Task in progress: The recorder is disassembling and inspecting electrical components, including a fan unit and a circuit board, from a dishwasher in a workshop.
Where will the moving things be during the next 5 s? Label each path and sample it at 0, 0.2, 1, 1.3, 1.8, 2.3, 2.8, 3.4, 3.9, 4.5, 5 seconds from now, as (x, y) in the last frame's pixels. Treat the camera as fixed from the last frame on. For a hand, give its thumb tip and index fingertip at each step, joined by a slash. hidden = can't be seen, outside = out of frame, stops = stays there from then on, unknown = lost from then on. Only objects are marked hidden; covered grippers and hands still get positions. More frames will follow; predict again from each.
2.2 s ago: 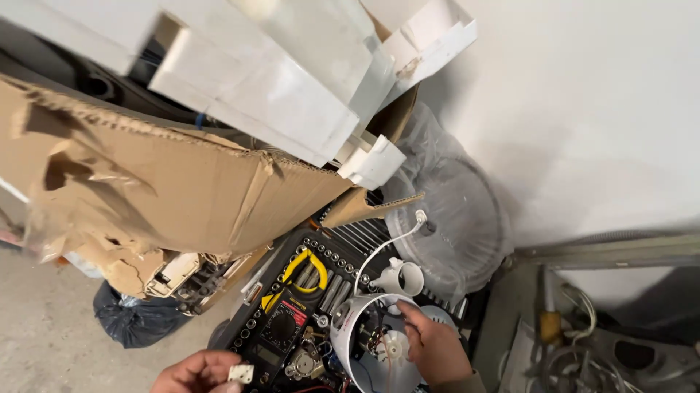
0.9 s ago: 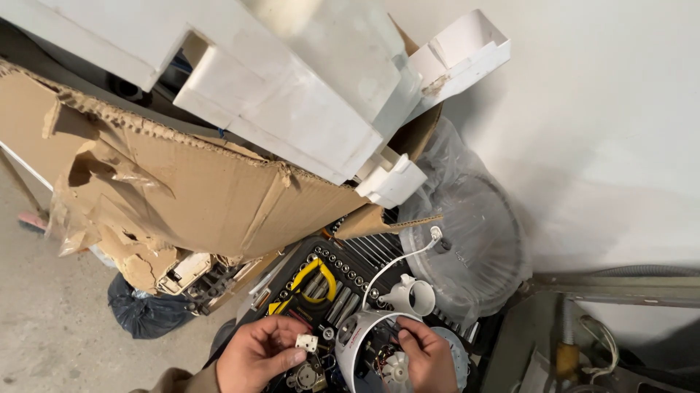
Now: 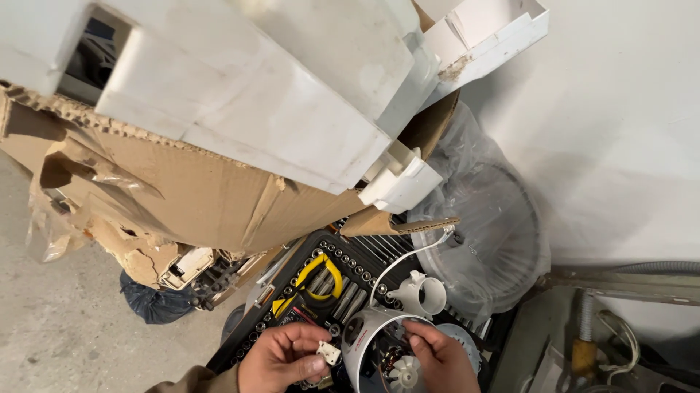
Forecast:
small white electrical switch: (328, 353) (331, 353) (336, 348) (341, 345) (356, 351) (380, 351) (387, 346) (406, 331) (402, 330) (395, 327) (393, 327)
white cylindrical fan motor housing: (387, 354) (388, 354) (391, 357) (392, 360) (390, 371) (394, 379) (394, 379) (390, 374) (387, 363) stops
left hand: (317, 361)/(327, 339) (321, 362)/(331, 340) (328, 360)/(336, 336) (333, 356)/(342, 333) (348, 365)/(354, 342) (380, 377)/(369, 351) (394, 380)/(378, 356) (381, 349)/(385, 329) (379, 341)/(393, 322) (376, 341)/(386, 325) (377, 342)/(384, 325)
right hand: (412, 337)/(405, 325) (407, 341)/(404, 332) (405, 336)/(401, 328) (404, 336)/(405, 326) (396, 339)/(397, 328) (385, 360)/(382, 326) (399, 341)/(385, 334) (414, 333)/(400, 329) (411, 332)/(398, 333) (403, 330)/(393, 331) (399, 330)/(392, 330)

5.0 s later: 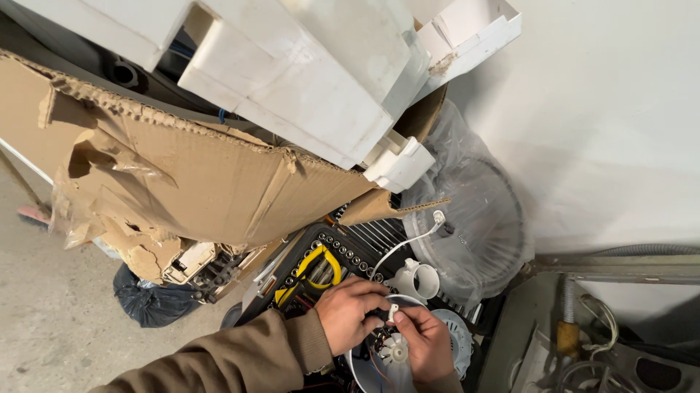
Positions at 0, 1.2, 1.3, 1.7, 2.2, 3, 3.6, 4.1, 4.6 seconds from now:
white cylindrical fan motor housing: (388, 344) (395, 345) (396, 345) (404, 344) stops
right hand: (399, 315)/(392, 316) (400, 322)/(394, 321) (401, 322)/(395, 322) (404, 321)/(398, 320) (403, 321)/(396, 320) (400, 325)/(396, 324) (401, 328)/(400, 325) (400, 331)/(397, 329) (399, 333)/(395, 331)

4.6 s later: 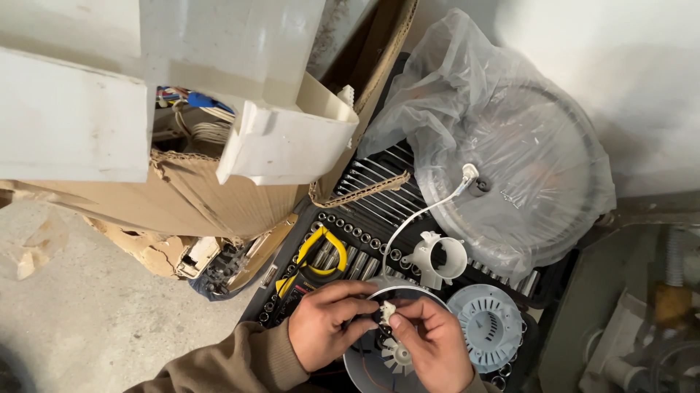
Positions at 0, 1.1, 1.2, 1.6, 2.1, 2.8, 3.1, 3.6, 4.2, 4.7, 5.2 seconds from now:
small white electrical switch: (387, 313) (387, 316) (386, 315) (381, 313) (383, 314) (383, 311) (386, 312) (405, 312) (411, 309) (414, 306) (415, 304)
white cylindrical fan motor housing: (394, 343) (402, 328) (404, 325) (410, 310) (413, 307) (412, 308) (416, 311) (406, 337) (402, 341) stops
left hand: (372, 327)/(374, 308) (374, 326)/(378, 306) (373, 323)/(378, 304) (375, 322)/(370, 306) (375, 319)/(362, 308) (376, 317)/(373, 298) (383, 315)/(382, 296) (388, 321)/(395, 299) (376, 324)/(384, 306) (383, 308)/(385, 302) (381, 308)/(386, 300)
right hand: (396, 320)/(393, 318) (394, 321)/(392, 320) (394, 322)/(392, 320) (391, 322)/(391, 323) (392, 324)/(391, 324) (391, 319)/(392, 318) (390, 324)/(395, 314) (407, 320)/(404, 304) (418, 311)/(415, 297) (422, 305)/(416, 296) (422, 304)/(416, 294)

